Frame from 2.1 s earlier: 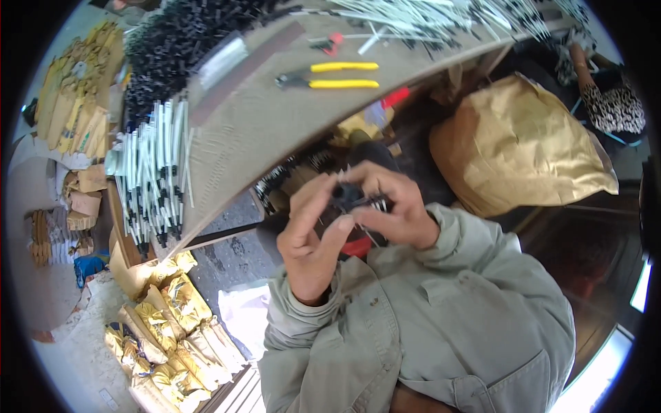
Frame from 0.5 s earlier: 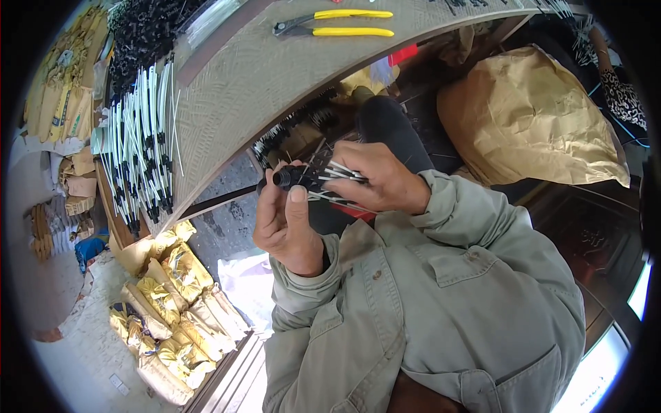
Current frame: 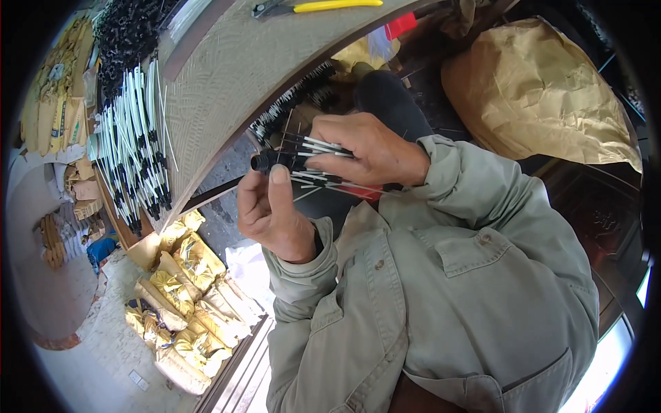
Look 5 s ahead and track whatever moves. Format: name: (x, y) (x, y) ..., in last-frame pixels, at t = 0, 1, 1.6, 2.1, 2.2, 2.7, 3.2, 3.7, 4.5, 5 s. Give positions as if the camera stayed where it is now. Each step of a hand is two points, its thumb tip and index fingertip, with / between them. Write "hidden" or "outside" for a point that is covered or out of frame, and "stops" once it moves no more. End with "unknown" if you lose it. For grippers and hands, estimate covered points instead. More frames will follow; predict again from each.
umbrella rib bundle with black hub: (308, 163) (330, 170) (327, 187) (317, 188) (317, 187) (320, 188) (339, 196) (332, 189) (344, 181) (325, 204)
left hand: (275, 174)/(265, 164) (307, 185)/(284, 156) (296, 194)/(278, 164) (280, 195)/(267, 166) (282, 196)/(268, 167) (285, 198)/(275, 166) (310, 212)/(288, 171) (316, 219)/(288, 170) (351, 210)/(318, 171) (305, 238)/(277, 209)
right hand: (316, 165)/(320, 149) (339, 182)/(322, 156) (333, 214)/(316, 166) (333, 196)/(320, 167) (336, 191)/(321, 167) (338, 177)/(310, 163) (349, 213)/(338, 187) (345, 189)/(340, 174) (380, 194)/(353, 180) (320, 190)/(305, 173)

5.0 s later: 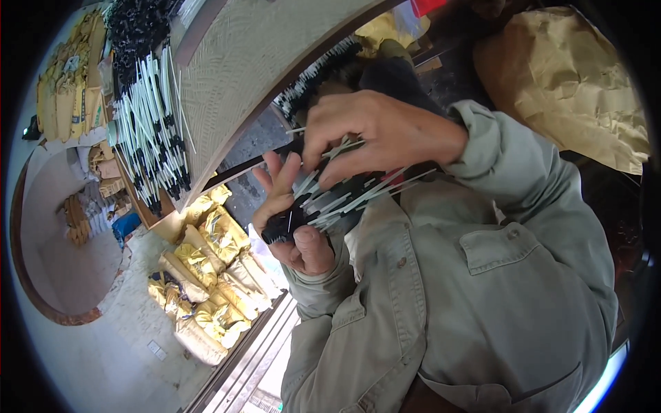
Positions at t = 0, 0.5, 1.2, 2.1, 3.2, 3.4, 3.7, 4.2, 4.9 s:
umbrella rib bundle with black hub: (336, 196) (331, 195) (330, 183) (317, 198) (332, 193) (334, 193) (331, 196) (325, 206) (363, 193)
left hand: (310, 233)/(287, 198) (303, 230)/(280, 193) (303, 216)/(274, 178) (294, 221)/(275, 185) (327, 213)/(306, 179) (328, 211)/(303, 176) (328, 216)/(307, 186) (318, 222)/(298, 192) (374, 209)/(341, 193)
right hand: (332, 180)/(317, 162) (317, 186)/(309, 169) (312, 178)/(318, 170) (318, 192)/(315, 179) (340, 182)/(334, 171) (347, 185)/(340, 174) (350, 184)/(340, 176) (333, 192)/(333, 183) (394, 199)/(389, 184)

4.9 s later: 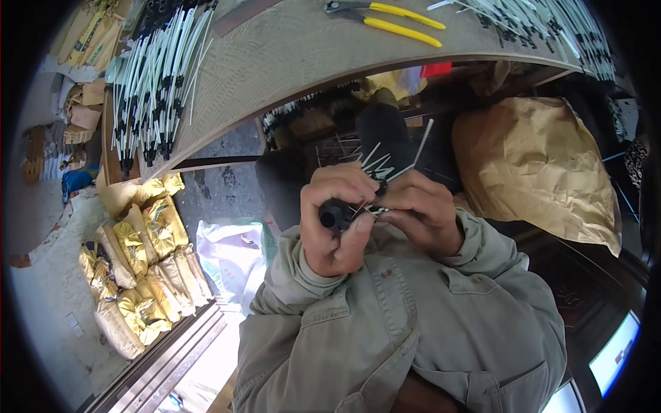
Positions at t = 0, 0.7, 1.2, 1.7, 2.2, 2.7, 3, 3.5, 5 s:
umbrella rib bundle with black hub: (364, 204) (246, 230) (252, 220) (255, 220) (244, 209) (238, 207) (237, 206) (238, 200) (248, 239)
yellow-handled pliers: (380, 18) (380, 18) (357, 22) (212, 162) (286, 176) (294, 186) (285, 156) (272, 154) (311, 237)
left hand: (376, 217)/(356, 195) (236, 239)/(206, 236) (263, 211)/(242, 206) (272, 213)/(246, 200) (257, 206)/(232, 192) (252, 201)/(229, 191) (250, 201)/(227, 191) (251, 199)/(225, 190) (278, 274)/(265, 218)
right hand: (381, 219)/(382, 204) (335, 150)/(333, 122) (359, 38)/(353, 45) (246, 199)/(241, 187) (321, 166)/(289, 142) (318, 183)/(297, 164) (292, 138)/(282, 133) (286, 121)/(262, 126) (353, 269)/(320, 221)

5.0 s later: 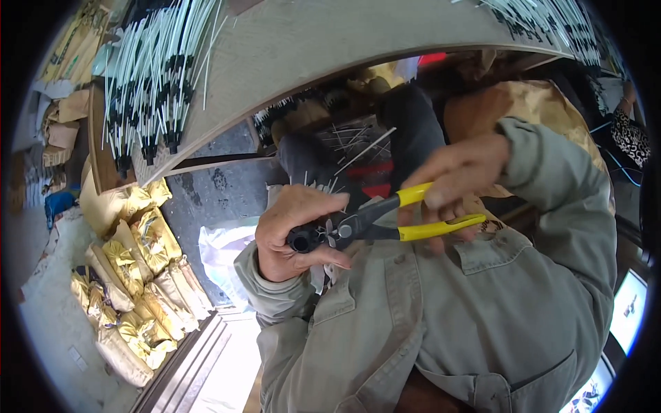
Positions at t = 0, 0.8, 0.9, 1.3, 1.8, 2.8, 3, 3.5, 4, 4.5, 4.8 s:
umbrella rib bundle with black hub: (313, 229) (317, 218) (318, 218) (315, 217) (311, 218) (301, 217) (330, 209) (317, 212) (303, 212) (307, 225) (298, 240)
yellow-handled pliers: (399, 216) (392, 189) (394, 185) (392, 173) (391, 173) (393, 178) (398, 127) (332, 171) (371, 144) (313, 156) (335, 162)
left hand: (351, 265)/(334, 203) (367, 246)/(336, 191) (369, 241)/(335, 190) (366, 235)/(328, 183) (365, 237)/(327, 181) (313, 266)/(298, 161) (282, 261)/(268, 164) (363, 211)/(268, 175) (300, 213)/(276, 199) (331, 232)/(287, 187) (328, 227)/(312, 220)
right hand: (440, 244)/(393, 201) (430, 200)/(398, 182) (431, 185)/(402, 166) (423, 159)/(399, 143) (423, 154)/(398, 142) (414, 219)/(422, 239) (366, 190)/(355, 175) (323, 202)/(312, 189) (357, 169)/(354, 153) (317, 181)/(312, 178) (344, 177)/(336, 167)

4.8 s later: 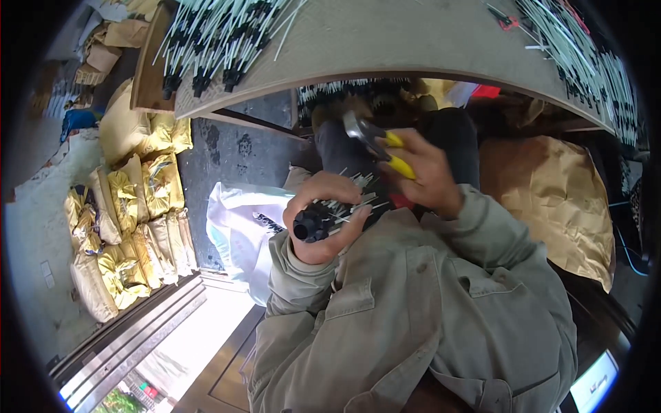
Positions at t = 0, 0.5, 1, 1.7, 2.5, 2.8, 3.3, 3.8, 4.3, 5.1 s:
umbrella rib bundle with black hub: (330, 214) (342, 206) (337, 211) (326, 200) (351, 224) (342, 242) (349, 224) (341, 226) (354, 220) (340, 216)
yellow-handled pliers: (384, 151) (432, 146) (375, 146) (415, 154) (437, 231) (424, 251) (426, 233) (426, 229) (434, 222) (423, 188)
left hand: (365, 210)/(353, 197) (377, 200)/(360, 187) (370, 206)/(351, 188) (365, 196)/(351, 187) (384, 239)/(372, 203) (374, 286)/(372, 226) (370, 276)/(363, 211) (373, 270)/(367, 207) (384, 263)/(379, 198) (391, 249)/(356, 185)
right hand: (388, 169)/(383, 156) (407, 206)/(403, 178) (365, 209)/(366, 197) (397, 119)/(392, 112) (456, 239)/(463, 240) (467, 283)/(428, 258) (456, 213)/(422, 235) (474, 254)/(439, 210) (474, 232)/(445, 222) (471, 188)/(453, 166)

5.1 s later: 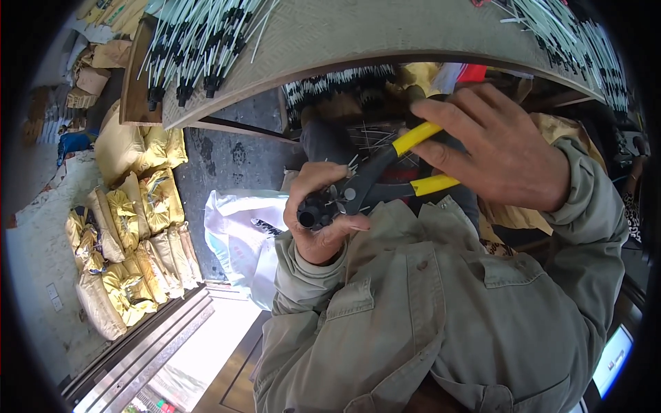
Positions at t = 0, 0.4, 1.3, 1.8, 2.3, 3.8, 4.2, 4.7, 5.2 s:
umbrella rib bundle with black hub: (322, 204) (324, 195) (336, 190) (343, 187) (342, 185) (356, 187) (278, 178) (363, 194) (346, 212)
yellow-handled pliers: (405, 167) (410, 154) (404, 184) (431, 168) (428, 166) (448, 149) (416, 16) (405, 16) (405, 16)
left hand: (378, 234)/(336, 172) (381, 209)/(338, 162) (372, 228)/(341, 171) (378, 221)/(345, 173) (381, 218)/(350, 176) (373, 206)/(354, 148) (168, 221)/(178, 172) (271, 169)/(297, 151) (307, 185)/(316, 169)
right hand: (456, 162)/(432, 140) (456, 151)/(457, 128) (408, 207)/(409, 188) (440, 194)/(433, 175) (446, 198)/(439, 172) (471, 177)/(467, 142) (418, 45)/(427, 19) (354, 174)/(330, 137) (356, 222)/(340, 192)

